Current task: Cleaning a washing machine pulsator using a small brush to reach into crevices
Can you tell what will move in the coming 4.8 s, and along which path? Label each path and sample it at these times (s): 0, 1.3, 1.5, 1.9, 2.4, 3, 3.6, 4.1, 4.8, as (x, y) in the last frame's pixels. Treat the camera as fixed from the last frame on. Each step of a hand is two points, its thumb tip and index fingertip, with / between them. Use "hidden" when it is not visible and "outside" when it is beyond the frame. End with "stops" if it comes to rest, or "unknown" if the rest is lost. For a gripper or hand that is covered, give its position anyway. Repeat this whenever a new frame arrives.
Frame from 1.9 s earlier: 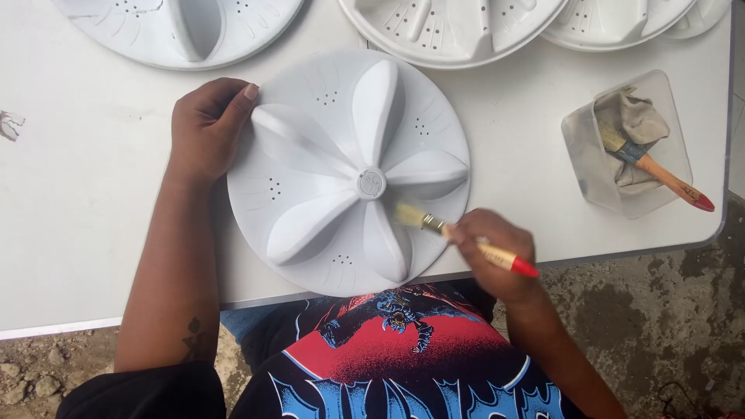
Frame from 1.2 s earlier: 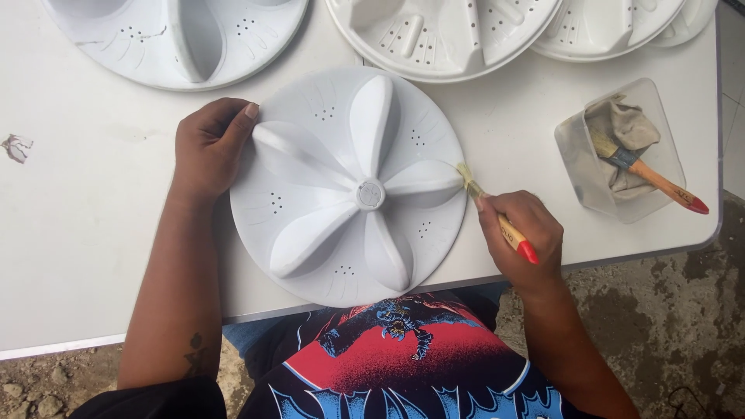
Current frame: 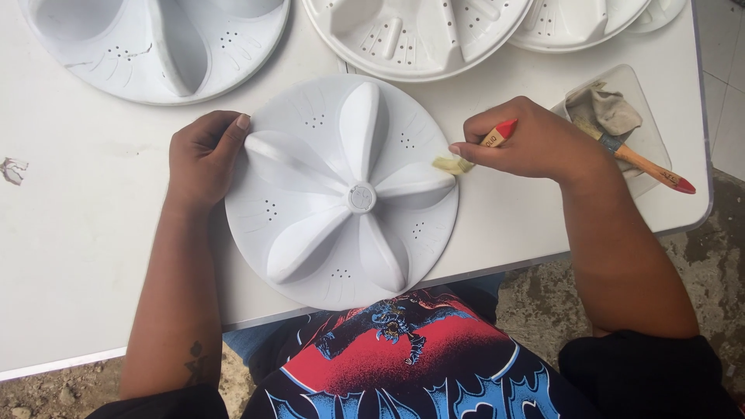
small wooden paintbrush with red tip and pale bristles: (477, 148) (482, 126) (421, 180) (438, 118) (432, 168) (431, 147) (444, 113) (437, 171) (404, 134)
right hand: (466, 153)/(487, 165) (460, 122)/(478, 132) (381, 185)/(396, 194) (416, 106)/(436, 125) (395, 164)/(413, 184) (411, 142)/(422, 147) (421, 108)/(432, 110) (407, 164)/(421, 180) (363, 126)/(388, 156)

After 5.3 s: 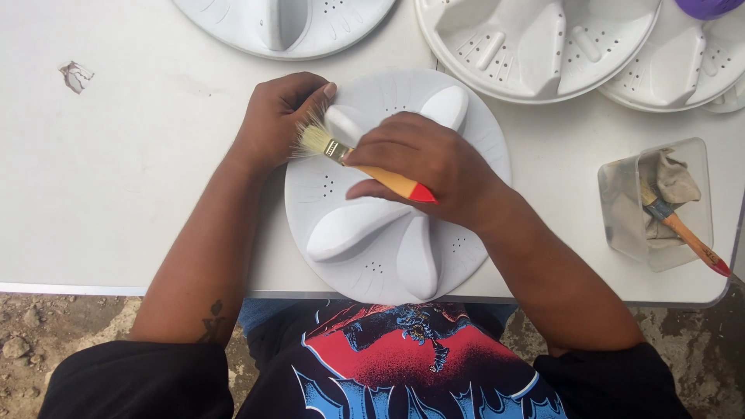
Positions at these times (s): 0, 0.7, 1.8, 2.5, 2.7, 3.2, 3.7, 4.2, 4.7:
small wooden paintbrush with red tip and pale bristles: (368, 166) (403, 179) (352, 195) (346, 233) (346, 211) (328, 200) (343, 251) (353, 189) (359, 253)
left hand: (331, 88)/(327, 111) (330, 92)/(330, 112) (328, 90)/(325, 109) (326, 93)/(327, 105) (328, 94)/(327, 107) (315, 94)/(312, 97) (317, 90)/(317, 93) (320, 94)/(320, 98) (327, 98)/(327, 99)
right hand: (343, 193)/(349, 160) (381, 181)/(434, 181) (330, 201)/(341, 200) (339, 252)/(332, 248) (331, 225)/(339, 221) (318, 194)/(331, 198) (334, 242)/(347, 243) (341, 178)/(360, 191) (337, 259)/(343, 255)

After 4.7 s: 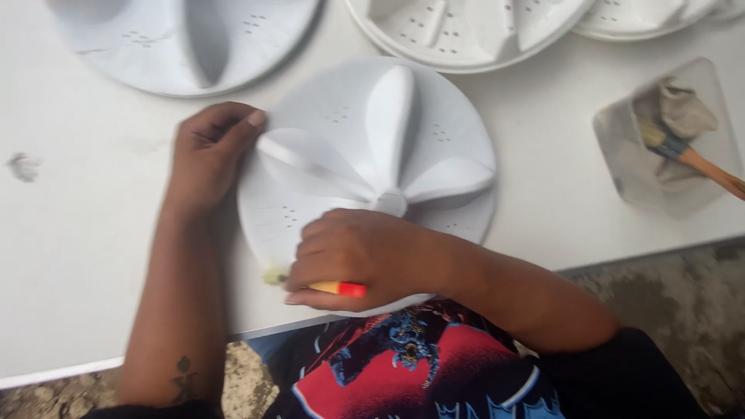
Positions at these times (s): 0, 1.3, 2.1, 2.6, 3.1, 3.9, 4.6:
small wooden paintbrush with red tip and pale bristles: (314, 284) (336, 282) (334, 274) (347, 256) (338, 276) (316, 238) (321, 248)
left hand: (260, 118)/(263, 119) (251, 118)/(248, 125) (257, 116)/(257, 127) stops
right hand: (289, 297)/(299, 289) (305, 293)/(316, 289) (307, 288)/(330, 275) (312, 277)/(318, 269) (311, 302)/(319, 290) (295, 251)/(305, 241) (301, 264)/(317, 255)

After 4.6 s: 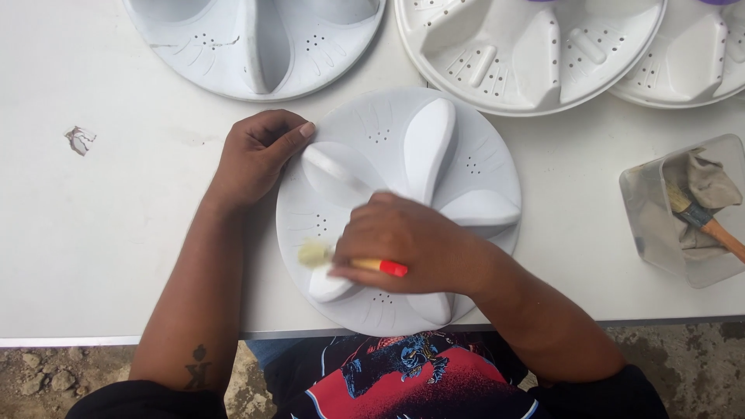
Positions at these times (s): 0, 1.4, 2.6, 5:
small wooden paintbrush with red tip and pale bristles: (354, 262) (332, 221) (451, 312) (474, 325)
right hand: (333, 274)/(349, 268) (307, 215)/(319, 220) (441, 314)/(449, 312) (458, 337)/(454, 317)

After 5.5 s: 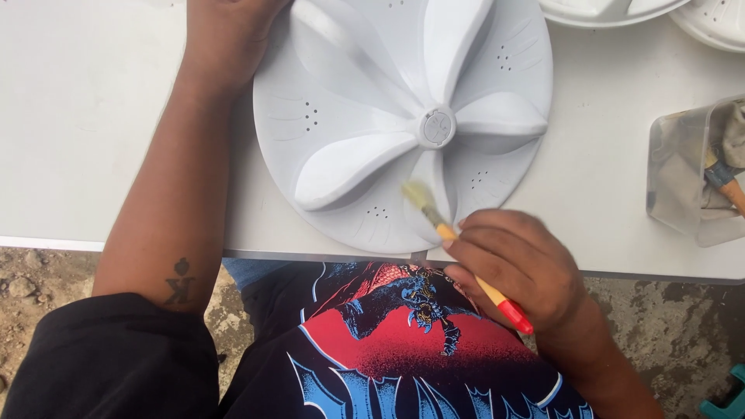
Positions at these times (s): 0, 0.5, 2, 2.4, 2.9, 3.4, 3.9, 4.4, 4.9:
small wooden paintbrush with red tip and pale bristles: (468, 257) (468, 272) (408, 251) (350, 214) (453, 239) (470, 239) (422, 263) (440, 243) (472, 241)
right hand: (448, 263)/(450, 246) (452, 272)/(447, 259) (391, 262)/(382, 246) (334, 218)/(337, 221) (444, 242)/(428, 233) (459, 252)/(452, 238) (419, 262)/(418, 252) (419, 262)/(418, 251) (454, 259)/(456, 246)

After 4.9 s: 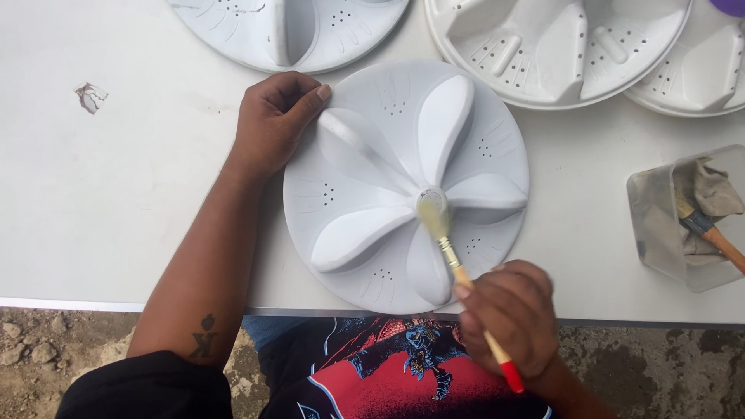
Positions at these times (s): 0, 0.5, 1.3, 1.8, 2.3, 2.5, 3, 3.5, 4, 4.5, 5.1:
small wooden paintbrush with red tip and pale bristles: (470, 292) (443, 321) (496, 277) (510, 196) (460, 91) (423, 76) (365, 78) (458, 129) (534, 260) (519, 303) (401, 217)
right hand: (456, 309)/(457, 297) (448, 320)/(438, 311) (494, 288)/(484, 273) (506, 197)/(510, 184) (451, 84)/(450, 89) (406, 76)/(414, 80) (349, 69)/(353, 74) (444, 136)/(451, 143) (525, 259)/(521, 264) (520, 299)/(503, 294) (390, 237)/(394, 224)

